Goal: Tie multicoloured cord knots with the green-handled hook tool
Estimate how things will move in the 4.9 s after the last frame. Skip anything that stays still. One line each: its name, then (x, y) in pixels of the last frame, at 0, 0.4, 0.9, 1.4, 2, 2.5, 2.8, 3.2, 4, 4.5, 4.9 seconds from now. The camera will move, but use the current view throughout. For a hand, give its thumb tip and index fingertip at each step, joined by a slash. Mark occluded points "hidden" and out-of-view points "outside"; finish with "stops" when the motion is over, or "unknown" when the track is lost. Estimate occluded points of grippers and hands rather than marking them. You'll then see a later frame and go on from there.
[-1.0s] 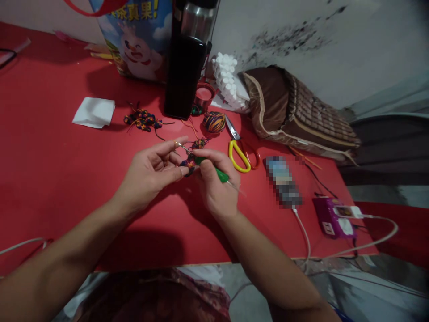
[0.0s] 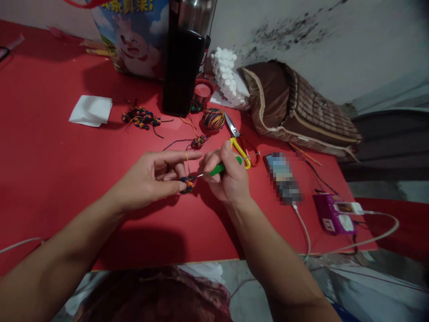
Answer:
green-handled hook tool: (220, 168) (224, 167) (224, 177) (197, 191) (224, 179) (225, 179) (227, 178) (221, 172) (207, 162) (205, 161) (230, 149)
multicoloured knotted cord piece with trailing cord: (187, 184) (187, 184) (183, 172) (181, 163) (179, 170) (179, 174) (179, 174) (181, 176) (182, 165) (181, 166) (230, 147)
left hand: (193, 188)/(206, 157) (192, 186)/(204, 157) (191, 175)/(194, 147) (186, 164)/(186, 136) (183, 169)/(199, 138) (182, 174)/(200, 143) (184, 175)/(199, 143) (189, 174)/(199, 144) (187, 161)/(187, 139) (190, 163)/(187, 137) (167, 140)/(178, 132)
right hand: (232, 134)/(206, 171) (232, 133)/(206, 171) (213, 160)/(191, 171) (170, 184)/(170, 169) (219, 157)/(194, 170) (216, 156)/(194, 171) (219, 157)/(195, 172) (218, 150)/(198, 172) (214, 131)/(193, 156) (203, 142)/(186, 153) (245, 129)/(220, 139)

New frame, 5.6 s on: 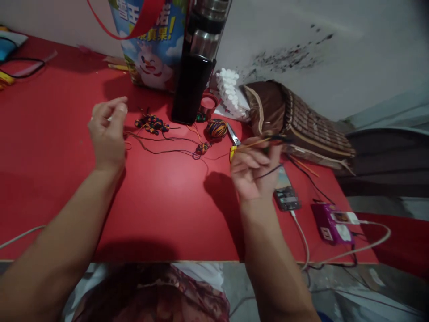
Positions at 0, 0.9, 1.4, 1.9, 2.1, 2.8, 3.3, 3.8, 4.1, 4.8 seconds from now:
green-handled hook tool: (263, 143) (214, 172) (220, 170) (213, 170) (211, 170) (204, 171) (210, 165) (213, 170) (217, 170) (225, 172)
multicoloured knotted cord piece with trailing cord: (273, 140) (188, 170) (191, 166) (186, 165) (187, 164) (188, 163) (192, 163) (186, 164) (183, 161) (178, 167)
left hand: (124, 101)/(128, 100) (194, 154)/(195, 150) unknown
right hand: (277, 137)/(266, 141) (202, 165)/(191, 158) (209, 162)/(198, 154) unknown

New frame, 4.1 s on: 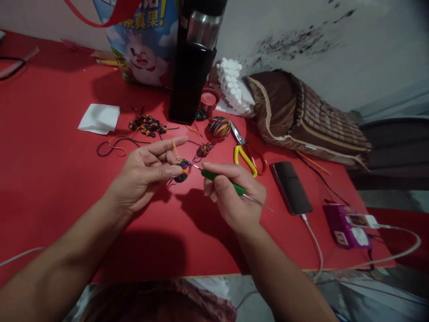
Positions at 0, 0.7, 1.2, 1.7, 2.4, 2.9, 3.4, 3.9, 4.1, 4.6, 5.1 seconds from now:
green-handled hook tool: (223, 182) (233, 186) (215, 170) (212, 175) (215, 178) (215, 179) (213, 180) (214, 181) (215, 179) stops
multicoloured knotted cord piece with trailing cord: (182, 172) (178, 180) (194, 171) (187, 171) stops
left hand: (190, 169)/(188, 139) (183, 178)/(195, 150) (199, 173)/(191, 138) (197, 170)/(192, 141) (195, 171)/(189, 139) (195, 171)/(189, 139) (195, 170)/(189, 136) (194, 168)/(188, 137) (191, 164)/(187, 135) (189, 161)/(184, 133) (196, 168)/(188, 134)
right hand: (213, 176)/(203, 164) (224, 178)/(214, 172) (219, 159)/(202, 159) (214, 164)/(196, 162) (214, 172)/(196, 162) (215, 173)/(196, 165) (210, 174)/(194, 165) (212, 171)/(193, 164) (213, 170)/(193, 165) (216, 165)/(196, 164) (211, 168)/(194, 163)

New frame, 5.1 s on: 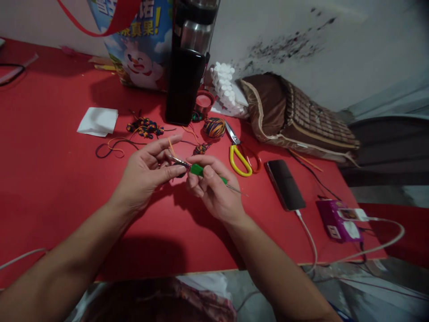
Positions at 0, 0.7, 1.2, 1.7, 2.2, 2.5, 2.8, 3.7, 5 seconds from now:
multicoloured knotted cord piece with trailing cord: (181, 169) (182, 169) (180, 168) (182, 165) (183, 167) (182, 168) (187, 171) (186, 184) (192, 170)
left hand: (192, 167)/(184, 135) (192, 167)/(185, 136) (190, 166)/(183, 138) (192, 165)/(184, 135) (197, 174)/(187, 138) (194, 171)/(187, 137) (195, 170)/(189, 145) (192, 183)/(200, 156) (182, 162)/(183, 174)
right hand: (206, 165)/(189, 162) (210, 164)/(191, 165) (207, 164)/(190, 164) (210, 161)/(193, 160) (206, 166)/(194, 159) (196, 173)/(187, 161) (198, 176)/(192, 159) (220, 141)/(201, 169) (209, 147)/(201, 160)

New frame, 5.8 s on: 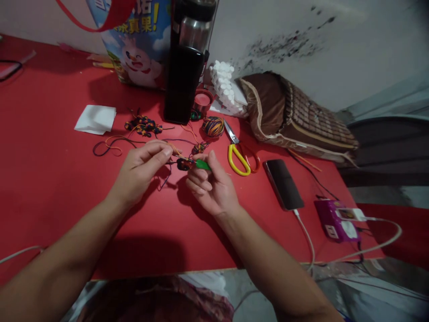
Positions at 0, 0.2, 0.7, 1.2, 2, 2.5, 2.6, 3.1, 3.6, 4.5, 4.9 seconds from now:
green-handled hook tool: (205, 165) (206, 166) (204, 166) (204, 166) (202, 165) (201, 163) (200, 166) (201, 171) (207, 173) (214, 172) (216, 170)
multicoloured knotted cord piece with trailing cord: (184, 165) (184, 165) (183, 164) (182, 167) (180, 163) (178, 160) (177, 162) (180, 165) (184, 186) (182, 186) (182, 183)
left hand: (174, 148)/(179, 153) (174, 148)/(181, 152) (175, 151)/(186, 153) (170, 150)/(178, 158) (178, 149)/(186, 148) (186, 163)/(179, 137) (184, 164)/(179, 138) (189, 168)/(181, 145) (189, 190)/(198, 162) (186, 191)/(198, 163) (185, 188)/(198, 160)
right hand: (204, 145)/(195, 158) (205, 145)/(196, 158) (203, 146)/(195, 159) (202, 147)/(194, 158) (202, 146)/(192, 156) (203, 153)/(193, 153) (199, 157)/(189, 155) (194, 165)/(185, 153) (211, 147)/(194, 172) (219, 143)/(201, 172) (221, 141)/(202, 169)

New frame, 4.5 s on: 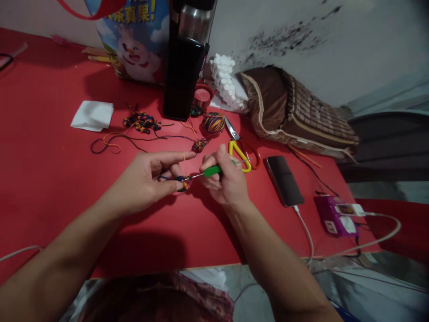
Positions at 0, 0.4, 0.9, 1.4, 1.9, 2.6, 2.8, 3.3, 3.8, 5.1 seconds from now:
green-handled hook tool: (216, 169) (217, 167) (218, 166) (211, 166) (212, 169) (220, 169) (221, 169) (220, 170) (213, 184) (198, 201)
multicoloured knotted cord piece with trailing cord: (182, 183) (183, 180) (182, 177) (183, 177) (184, 187) (182, 183) (181, 182) (180, 179) (178, 173) (178, 163)
left hand: (187, 188)/(199, 160) (186, 186)/(199, 157) (188, 182)/(195, 150) (188, 181)/(195, 149) (191, 192)/(201, 163) (185, 188)/(195, 161) (185, 184)/(195, 157) (189, 179)/(190, 155) (185, 174)/(184, 151) (183, 162)/(186, 134)
right hand: (221, 138)/(202, 169) (223, 137)/(203, 166) (225, 137)/(203, 162) (212, 133)/(198, 162) (218, 136)/(200, 167) (224, 137)/(202, 167) (224, 137)/(201, 167) (219, 143)/(199, 166) (205, 170)/(186, 179) (179, 181)/(174, 169)

